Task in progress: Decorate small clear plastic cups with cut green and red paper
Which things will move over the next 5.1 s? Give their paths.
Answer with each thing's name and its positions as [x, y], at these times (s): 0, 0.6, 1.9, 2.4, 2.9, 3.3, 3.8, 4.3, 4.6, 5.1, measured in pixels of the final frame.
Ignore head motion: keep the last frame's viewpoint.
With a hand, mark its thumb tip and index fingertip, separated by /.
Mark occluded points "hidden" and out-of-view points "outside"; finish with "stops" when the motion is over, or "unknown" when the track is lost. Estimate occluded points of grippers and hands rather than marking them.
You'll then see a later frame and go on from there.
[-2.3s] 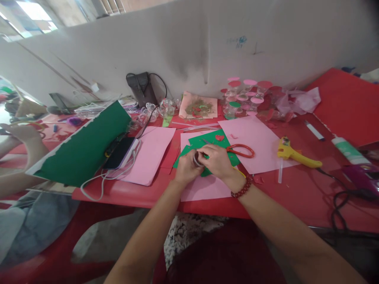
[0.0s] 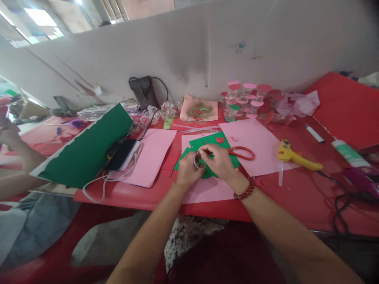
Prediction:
right hand: [201, 152]/[198, 152] [201, 154]/[197, 156] [201, 154]/[197, 156] [202, 154]/[197, 153] [200, 157]/[201, 159] [205, 157]/[203, 161] [203, 155]/[202, 160] [205, 157]/[203, 161] [203, 156]/[201, 162] [205, 154]/[199, 159]

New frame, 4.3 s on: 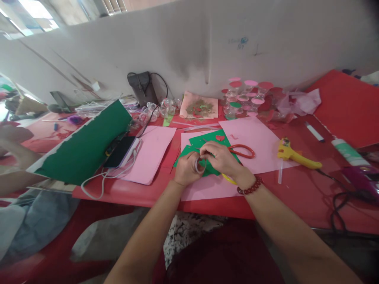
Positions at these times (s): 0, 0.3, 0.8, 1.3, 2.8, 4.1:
small clear plastic cup: [200, 164] [200, 164] [196, 161] [196, 161] [190, 151] [176, 146]
left hand: [200, 165]/[200, 163] [199, 165]/[199, 163] [202, 164]/[198, 162] [202, 163]/[199, 161] [200, 152]/[193, 146] [185, 147]/[178, 142]
right hand: [204, 154]/[202, 158] [203, 153]/[201, 160] [204, 151]/[198, 156] [203, 152]/[198, 156] [212, 138]/[216, 141] [237, 160]/[235, 148]

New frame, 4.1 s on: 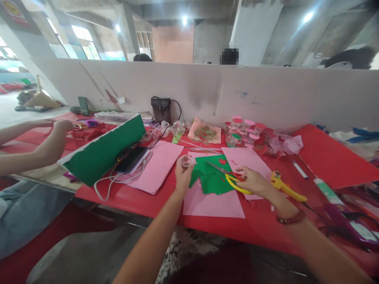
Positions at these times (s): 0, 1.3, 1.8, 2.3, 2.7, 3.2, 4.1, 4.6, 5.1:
scissors with yellow and red handles: [230, 175] [210, 175] [211, 173] [216, 169] [209, 174] [208, 176] [210, 173] [209, 175] [211, 171]
left hand: [194, 164]/[188, 159] [198, 169]/[193, 164] [197, 169]/[193, 165] [198, 169]/[194, 166] [195, 168]/[190, 163] [192, 165]/[186, 162] [194, 168]/[190, 164] [189, 167]/[186, 163] [194, 169]/[191, 166]
right hand: [237, 184]/[235, 172] [205, 185]/[209, 172] [209, 183]/[209, 170] [216, 177]/[216, 166] [209, 183]/[208, 171] [209, 184]/[208, 172] [212, 182]/[211, 170] [212, 185]/[209, 172] [212, 180]/[210, 169]

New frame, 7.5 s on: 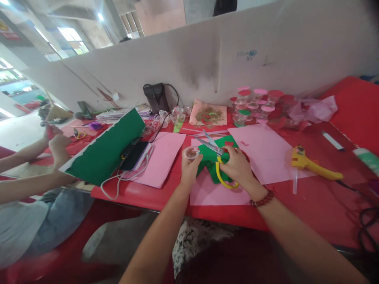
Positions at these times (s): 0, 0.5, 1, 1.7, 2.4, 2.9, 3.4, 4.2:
small clear plastic cup: [192, 154] [200, 154] [205, 157] [206, 155] [207, 154] [204, 155] [205, 156] [206, 160]
left hand: [201, 154]/[194, 150] [208, 158]/[202, 151] [211, 162]/[208, 153] [213, 160]/[209, 153] [214, 161]/[210, 152] [213, 162]/[207, 152] [214, 162]/[207, 153] [215, 166]/[210, 157]
right hand: [219, 162]/[223, 149] [216, 160]/[216, 153] [209, 163]/[208, 163] [211, 160]/[212, 161] [215, 155]/[216, 157] [230, 145]/[229, 146] [211, 162]/[210, 156] [219, 150]/[219, 156]

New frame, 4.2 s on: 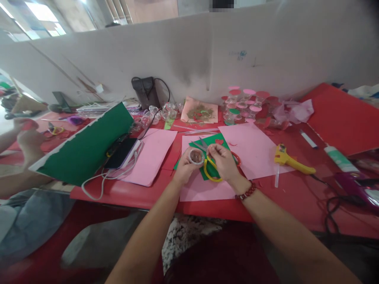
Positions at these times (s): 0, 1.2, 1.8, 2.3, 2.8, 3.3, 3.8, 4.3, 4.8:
small clear plastic cup: [196, 157] [195, 155] [193, 157] [193, 157] [195, 155] [198, 154] [203, 153] stops
left hand: [205, 163]/[200, 154] [205, 160]/[199, 152] [196, 158]/[194, 153] [193, 156]/[191, 151] unknown
right hand: [209, 147]/[210, 153] [205, 159]/[201, 163] [202, 159]/[199, 163] [201, 161]/[197, 163] [215, 149]/[211, 151] [205, 153]/[203, 152] [210, 150]/[205, 151] [208, 151]/[204, 154] [212, 146]/[210, 147]

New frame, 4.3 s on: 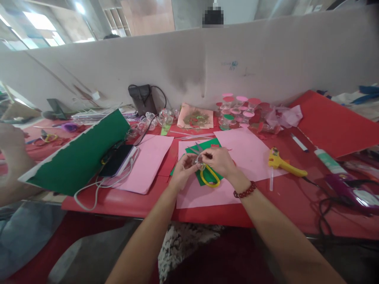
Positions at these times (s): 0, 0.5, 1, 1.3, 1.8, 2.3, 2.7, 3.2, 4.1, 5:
left hand: [201, 165]/[197, 158] [202, 167]/[197, 158] [190, 156]/[194, 156] [191, 155]/[195, 157] [194, 157]/[198, 159] [196, 159]/[197, 159] [193, 158]/[194, 156] [190, 155]/[194, 156] [202, 165]/[199, 159] [202, 166]/[200, 159]
right hand: [204, 157]/[200, 160] [208, 151]/[206, 152] [219, 146]/[216, 145] [206, 152]/[203, 153] [203, 159]/[198, 159] [203, 157]/[201, 159] [209, 151]/[208, 153] [218, 151]/[217, 155] [201, 161]/[203, 166] [205, 160]/[204, 165]

